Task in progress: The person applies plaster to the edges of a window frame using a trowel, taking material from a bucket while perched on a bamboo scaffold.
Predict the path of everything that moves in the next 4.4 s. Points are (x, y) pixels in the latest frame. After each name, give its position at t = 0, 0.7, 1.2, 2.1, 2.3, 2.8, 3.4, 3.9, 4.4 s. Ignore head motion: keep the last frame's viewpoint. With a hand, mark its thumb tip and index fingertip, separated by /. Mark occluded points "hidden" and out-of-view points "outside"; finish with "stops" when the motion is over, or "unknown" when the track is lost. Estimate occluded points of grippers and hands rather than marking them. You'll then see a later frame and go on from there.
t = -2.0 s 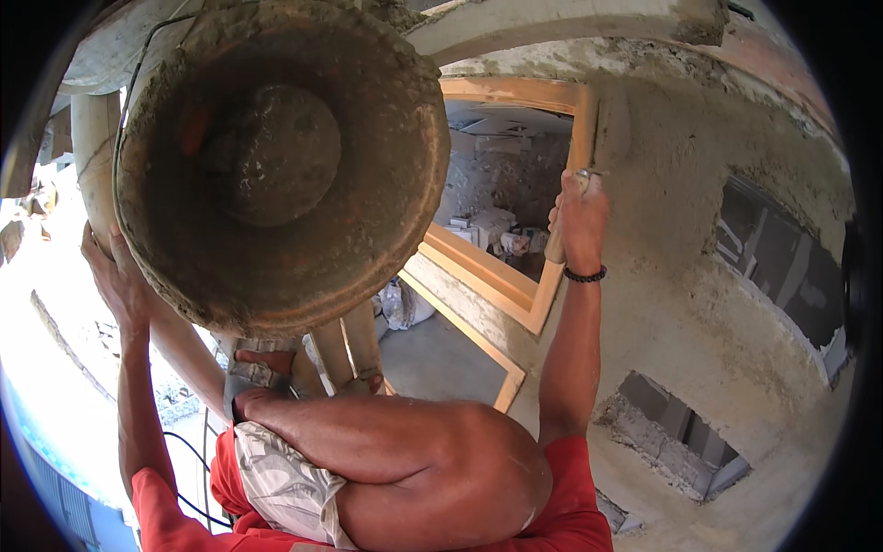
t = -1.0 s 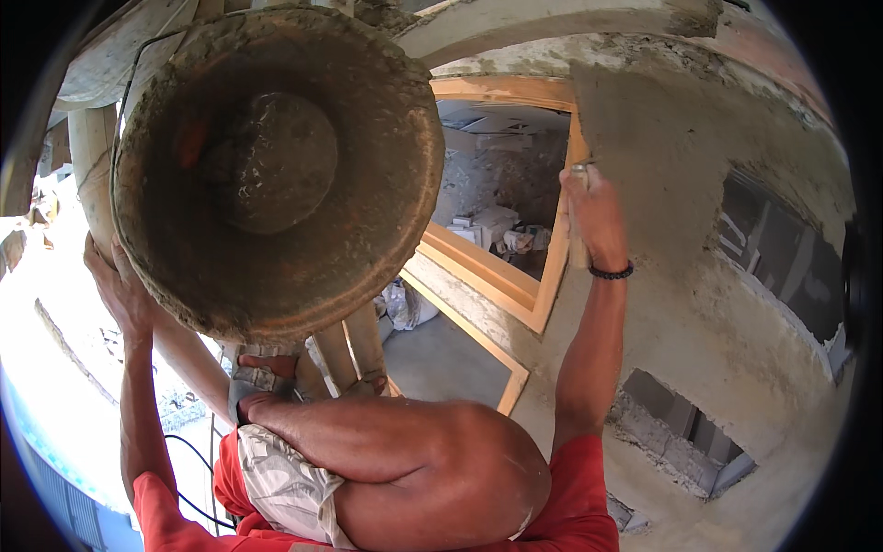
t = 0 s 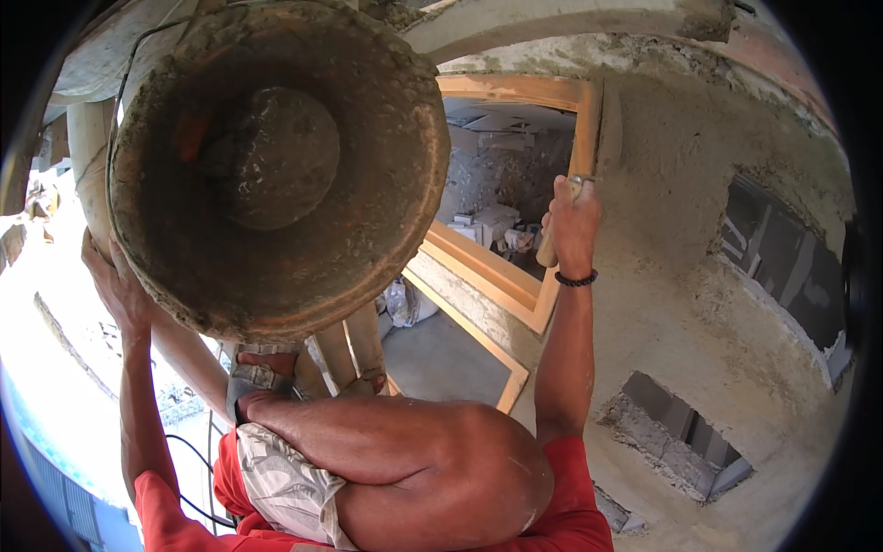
metal trowel with wooden handle: (596, 167) (592, 159) (591, 175) (600, 149) (584, 148) (596, 236) (586, 226) (581, 263) (574, 260)
right hand: (559, 176)/(561, 192) (571, 179)/(575, 191) (566, 187)/(565, 201) (562, 153)/(566, 168) (555, 166)/(561, 179) (562, 242)/(558, 251) (546, 241)/(545, 249) (548, 273)/(545, 279) (536, 281)/(536, 283)

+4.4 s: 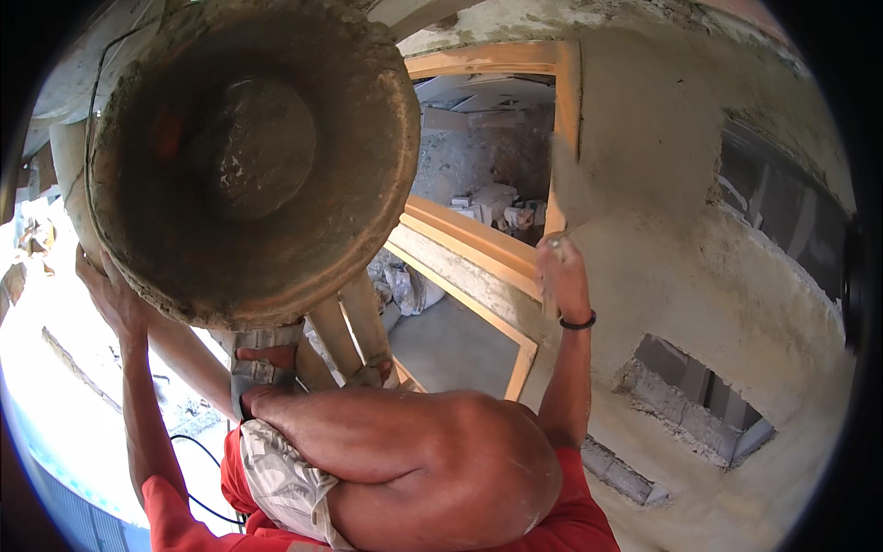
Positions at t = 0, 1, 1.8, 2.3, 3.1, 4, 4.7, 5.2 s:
metal trowel with wooden handle: (571, 221) (507, 252) (517, 227) (517, 229) (516, 225) (513, 182) (515, 195) (520, 185)
left hand: (105, 246)/(84, 242) (105, 245)/(84, 239) (111, 255)/(80, 239) (117, 255)/(81, 238) (121, 257)/(82, 237) (114, 246)/(82, 238) (106, 242)/(81, 241) (105, 242)/(83, 242)
right hand: (535, 245)/(535, 248) (476, 256)/(469, 262) (488, 224)/(479, 228) (486, 218)/(477, 222) (485, 221)/(477, 226) (482, 180)/(471, 189) (481, 183)/(472, 193) (485, 171)/(474, 183)

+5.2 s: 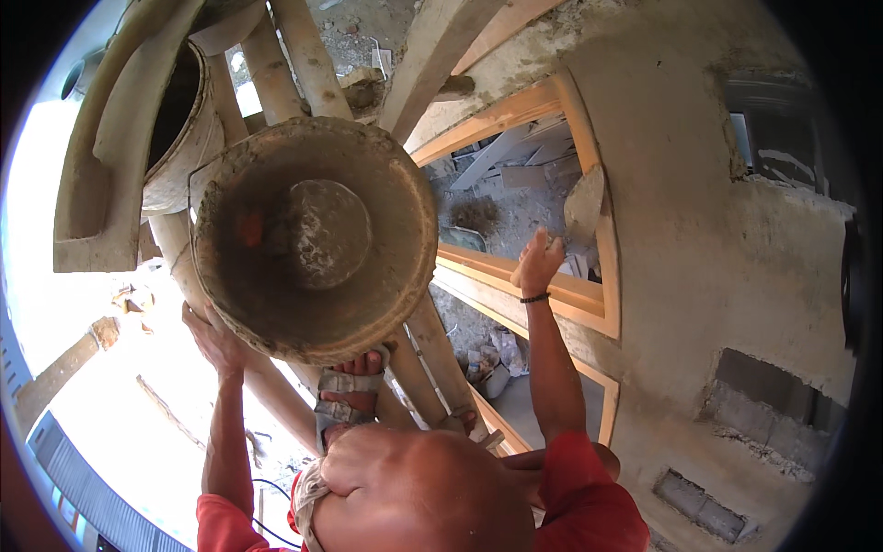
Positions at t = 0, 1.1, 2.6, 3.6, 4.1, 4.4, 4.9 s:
metal trowel with wooden handle: (575, 229) (566, 176) (529, 133) (530, 134) (493, 170) (487, 124) (493, 104)
right hand: (540, 223)/(534, 236) (533, 182)/(531, 197) (501, 150)/(501, 165) (482, 132)/(479, 143) (480, 183)/(473, 193) (480, 139)/(470, 150) (492, 116)/(477, 124)

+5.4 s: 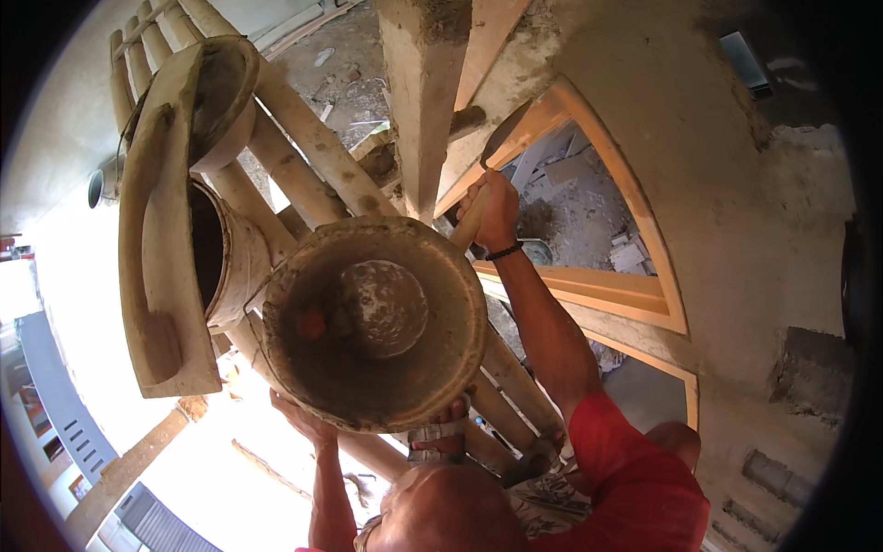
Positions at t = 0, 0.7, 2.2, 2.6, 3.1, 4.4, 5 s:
metal trowel with wooden handle: (490, 156) (517, 142) (494, 158) (510, 143) (496, 195) (615, 298) (649, 284)
left hand: (311, 389)/(274, 384) (312, 391)/(274, 383) (307, 388)/(273, 385) (310, 392)/(274, 385) (307, 388)/(274, 385) (291, 383)/(271, 382) (302, 386)/(273, 379)
right hand: (490, 169)/(481, 180) (524, 156)/(512, 167) (503, 175)/(494, 189) (520, 153)/(509, 165) (503, 204)/(495, 216) (610, 338)/(615, 315) (643, 298)/(646, 296)

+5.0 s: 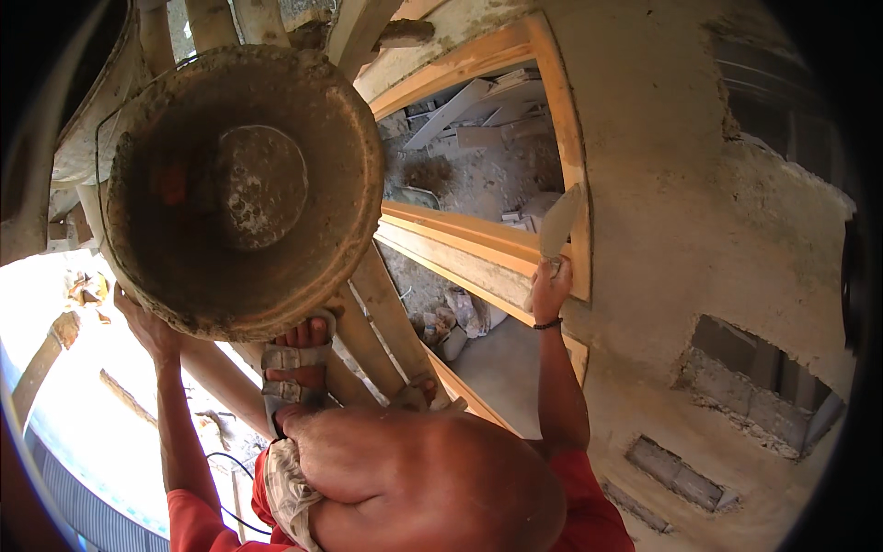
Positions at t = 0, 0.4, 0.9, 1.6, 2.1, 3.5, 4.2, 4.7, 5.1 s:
metal trowel with wooden handle: (552, 246) (544, 195) (542, 206) (542, 249) (546, 233) (537, 198) (479, 225) (518, 213) (528, 175)
right hand: (543, 257)/(546, 257) (530, 209)/(531, 207) (529, 215)/(530, 211) (524, 256)/(525, 259) (529, 236)/(528, 241) (529, 197)/(535, 200) (469, 251)/(470, 254) (489, 232)/(487, 236) (487, 181)/(485, 183)

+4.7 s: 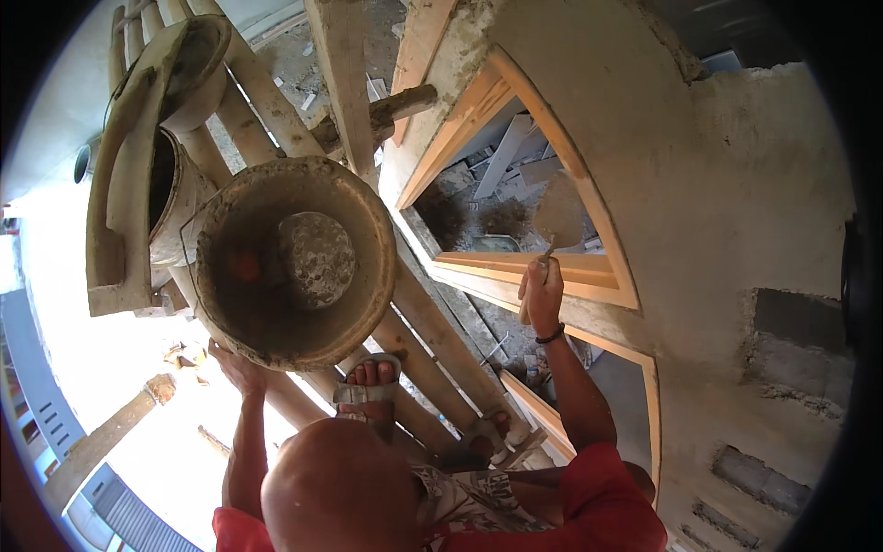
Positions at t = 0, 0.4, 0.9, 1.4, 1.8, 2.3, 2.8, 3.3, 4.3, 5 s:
metal trowel with wooden handle: (555, 237) (559, 199) (558, 219) (577, 241) (576, 234) (555, 206) (535, 166) (535, 166) (514, 128) (511, 123)
right hand: (531, 262)/(531, 266) (521, 215)/(523, 216) (521, 224)/(518, 228) (539, 244)/(539, 246) (538, 240)/(538, 243) (516, 212)/(515, 219) (499, 181)/(497, 189) (498, 179)/(495, 191) (483, 145)/(487, 155) (474, 135)/(481, 146)

